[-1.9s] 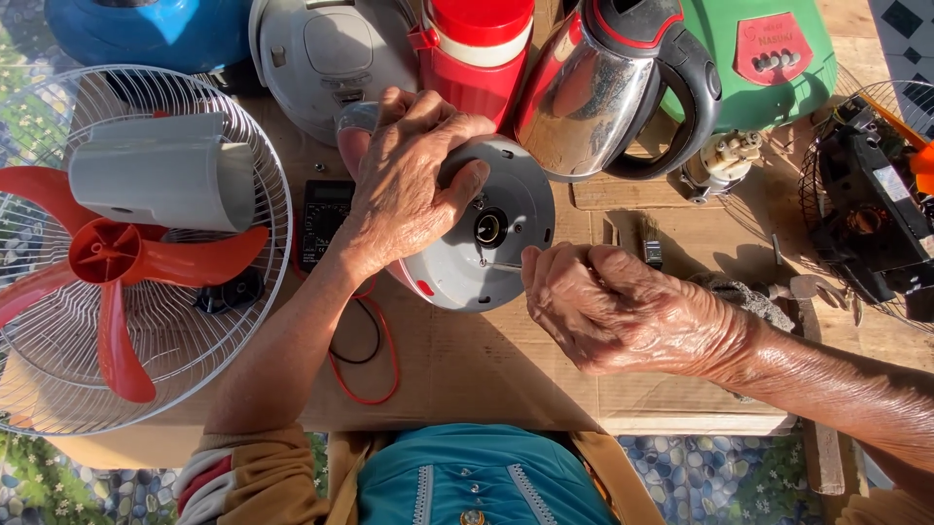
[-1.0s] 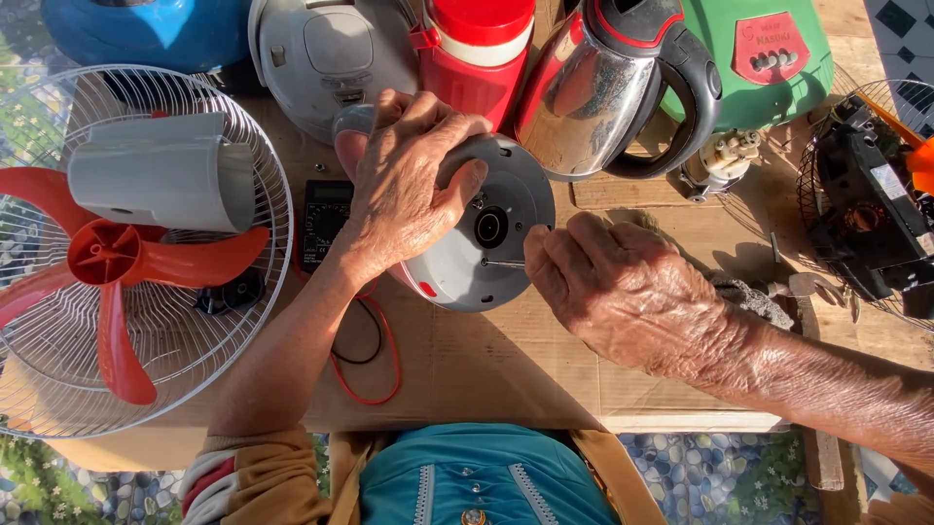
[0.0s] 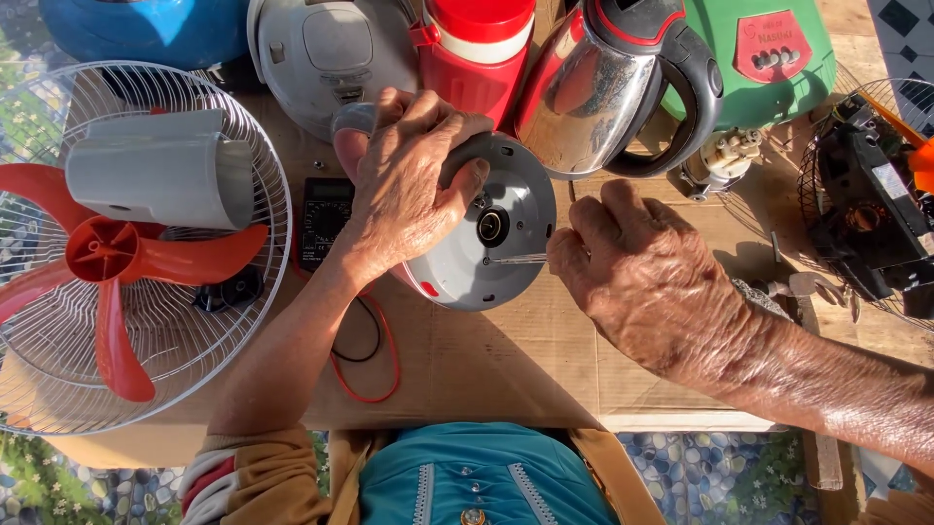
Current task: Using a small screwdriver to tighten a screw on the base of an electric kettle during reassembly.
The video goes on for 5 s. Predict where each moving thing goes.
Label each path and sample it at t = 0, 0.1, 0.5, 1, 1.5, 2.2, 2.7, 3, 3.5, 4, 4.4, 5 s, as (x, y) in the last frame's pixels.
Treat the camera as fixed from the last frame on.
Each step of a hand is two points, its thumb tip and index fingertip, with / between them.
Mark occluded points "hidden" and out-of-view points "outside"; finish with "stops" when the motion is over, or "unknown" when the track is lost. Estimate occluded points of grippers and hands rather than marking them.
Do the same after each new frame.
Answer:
small clear-handled tester screwdriver: (537, 258) (536, 257) (508, 260) (517, 263) (530, 259) (534, 252) (561, 254) (580, 225) (539, 185) (512, 221) (515, 227) (510, 228)
left hand: (477, 164)/(486, 133) (474, 161)/(481, 132) (472, 164)/(487, 133) (479, 163)/(491, 139) (474, 161)/(473, 135) (472, 156)/(482, 126) (469, 152)/(482, 119) (462, 152)/(483, 122) (447, 154)/(467, 123) (460, 195)/(494, 124) (486, 158)/(507, 128) (481, 156)/(503, 126)
right hand: (610, 253)/(587, 243) (607, 258)/(578, 245) (538, 248)/(545, 258) (570, 245)/(563, 262) (571, 242)/(575, 252) (603, 249)/(559, 234) (576, 255)/(575, 248) (585, 243)/(582, 222) (544, 210)/(540, 200) (494, 209)/(515, 202) (504, 208)/(515, 208) (503, 209)/(517, 202)

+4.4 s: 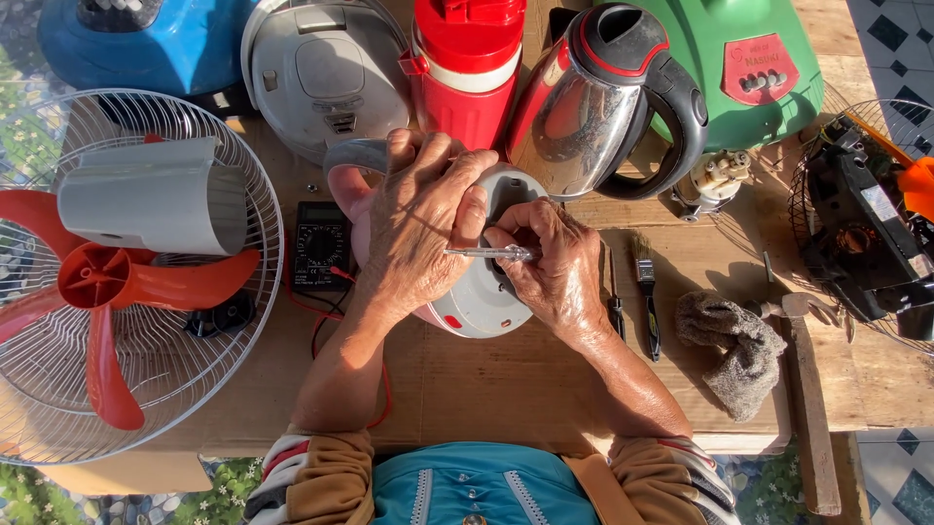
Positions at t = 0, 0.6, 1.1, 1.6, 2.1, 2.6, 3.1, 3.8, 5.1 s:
pink electric kettle with grey base: (455, 244) (451, 244) (452, 242) (453, 244) (448, 243) (445, 241) (444, 242) (441, 251) (436, 252)
small clear-handled tester screwdriver: (505, 252) (500, 254) (505, 253) (497, 261) (525, 253) (589, 244) (560, 243) (566, 242) (590, 239)
left hand: (474, 187)/(496, 156) (469, 185)/(491, 155) (468, 185)/(491, 154) (467, 185)/(493, 155) (455, 184)/(482, 156) (421, 176)/(456, 147) (423, 183)/(456, 151) (425, 194)/(457, 161) (410, 199)/(444, 169)
right hand: (493, 234)/(505, 233) (493, 235)/(507, 228) (501, 241)/(497, 223) (494, 236)/(499, 233) (531, 247)/(515, 238) (594, 262)/(586, 256) (557, 253)/(561, 253) (585, 262)/(572, 245) (618, 227)/(618, 218)

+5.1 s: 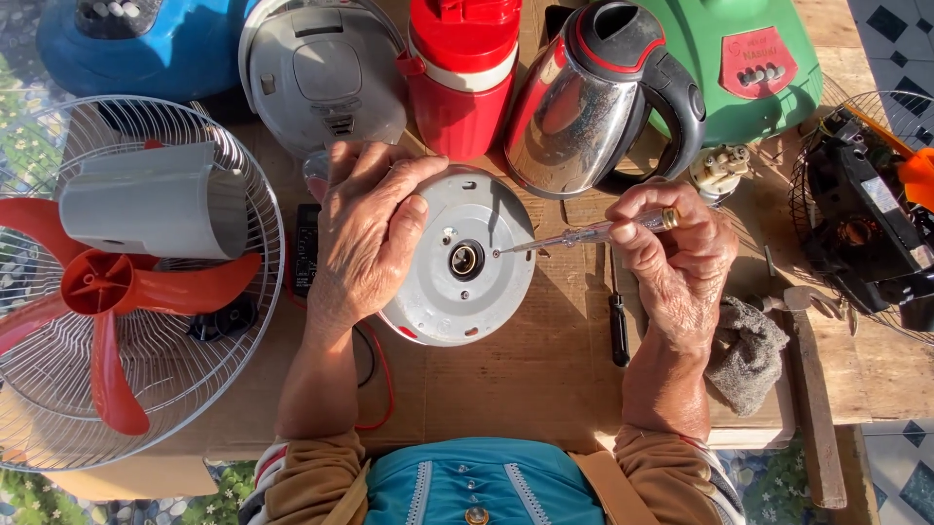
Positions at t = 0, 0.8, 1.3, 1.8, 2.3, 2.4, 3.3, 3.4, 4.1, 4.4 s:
small clear-handled tester screwdriver: (591, 233) (584, 236) (580, 255) (580, 244) (573, 238) (572, 242) (575, 226) (575, 229) (570, 237) (579, 230)
right hand: (619, 220)/(619, 212) (608, 224)/(609, 218) (615, 261)/(602, 252) (586, 252)/(648, 221) (586, 244)/(617, 213) (591, 250)/(626, 212) (582, 229)/(629, 189) (590, 231)/(628, 187) (595, 234)/(619, 202) (613, 231)/(640, 189)

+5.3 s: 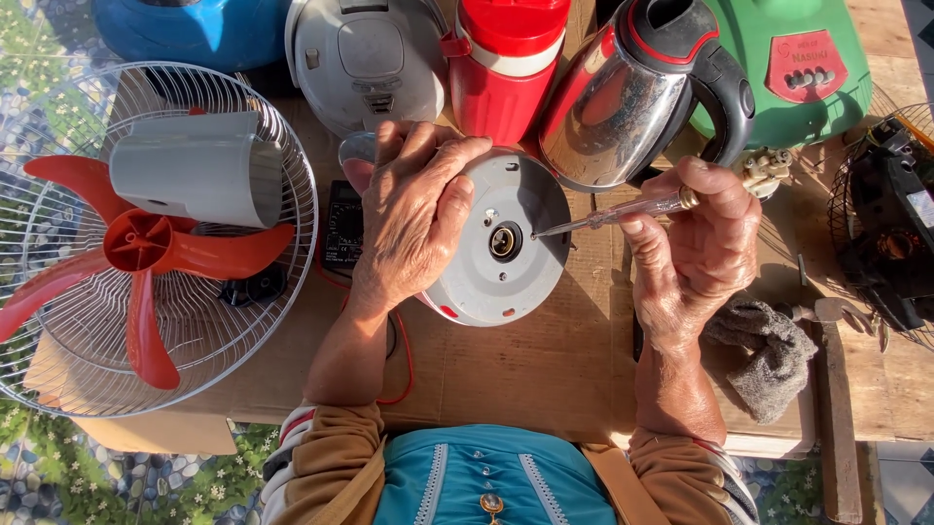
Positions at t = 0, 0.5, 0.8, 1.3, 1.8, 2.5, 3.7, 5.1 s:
right hand: (632, 213)/(686, 174) (622, 224)/(668, 183) (630, 226)/(669, 186) (636, 220)/(687, 194) (643, 217)/(675, 173) (646, 223)/(668, 186) (671, 221)/(703, 198) (645, 219)/(665, 164)

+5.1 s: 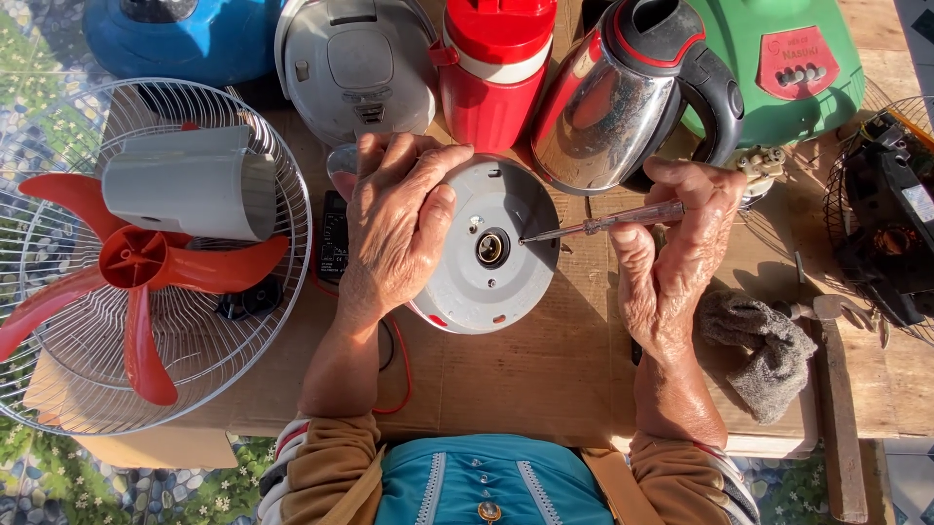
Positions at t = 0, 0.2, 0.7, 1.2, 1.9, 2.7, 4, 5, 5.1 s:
right hand: (633, 225)/(652, 169) (617, 221)/(706, 161) (610, 223)/(679, 177) (626, 220)/(656, 199) (634, 224)/(664, 190) (647, 228)/(670, 178) (673, 224)/(676, 211) (651, 223)/(699, 187) (651, 225)/(702, 189)

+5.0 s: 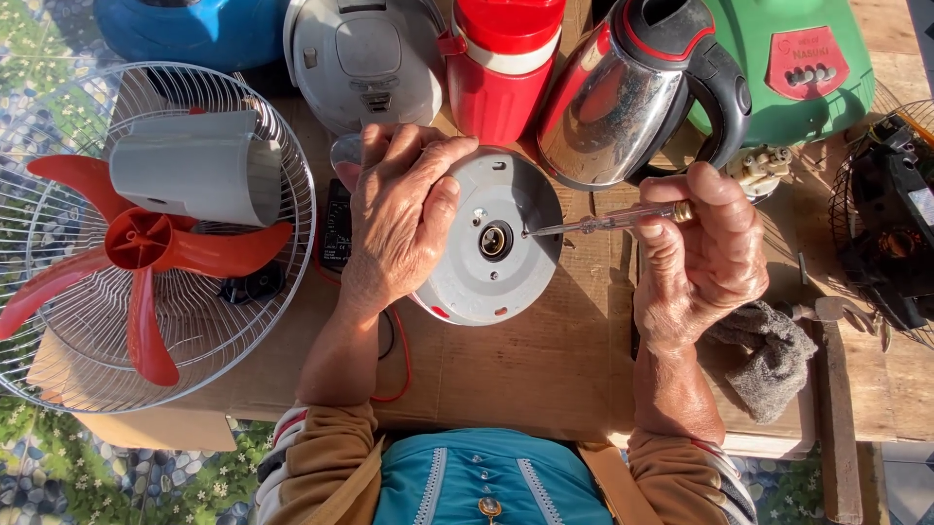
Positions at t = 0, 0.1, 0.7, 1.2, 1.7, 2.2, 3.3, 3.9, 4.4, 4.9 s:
pink electric kettle with grey base: (467, 232) (468, 232) (470, 233) (468, 230) (468, 230) (468, 231) (503, 235) (465, 236) (465, 217) (462, 214)
small clear-handled tester screwdriver: (613, 220) (614, 218) (620, 218) (581, 244) (582, 245) (656, 287) (626, 350) (591, 340) (602, 332) hidden
left hand: (443, 178)/(473, 145) (443, 178)/(473, 146) (450, 179)/(480, 147) (445, 177)/(474, 146) (444, 177)/(474, 146) (447, 177)/(477, 144) (616, 229)/(617, 203) (584, 221)/(578, 206) (570, 184)/(567, 168) (572, 181)/(566, 169)
right hand: (654, 216)/(704, 180) (654, 218)/(706, 182) (656, 205)/(705, 180) (620, 238)/(653, 209) (616, 238)/(648, 211) (714, 233)/(686, 236) (601, 264)/(586, 244) (569, 271)/(553, 258) (564, 260)/(551, 237) (519, 326)/(551, 260)

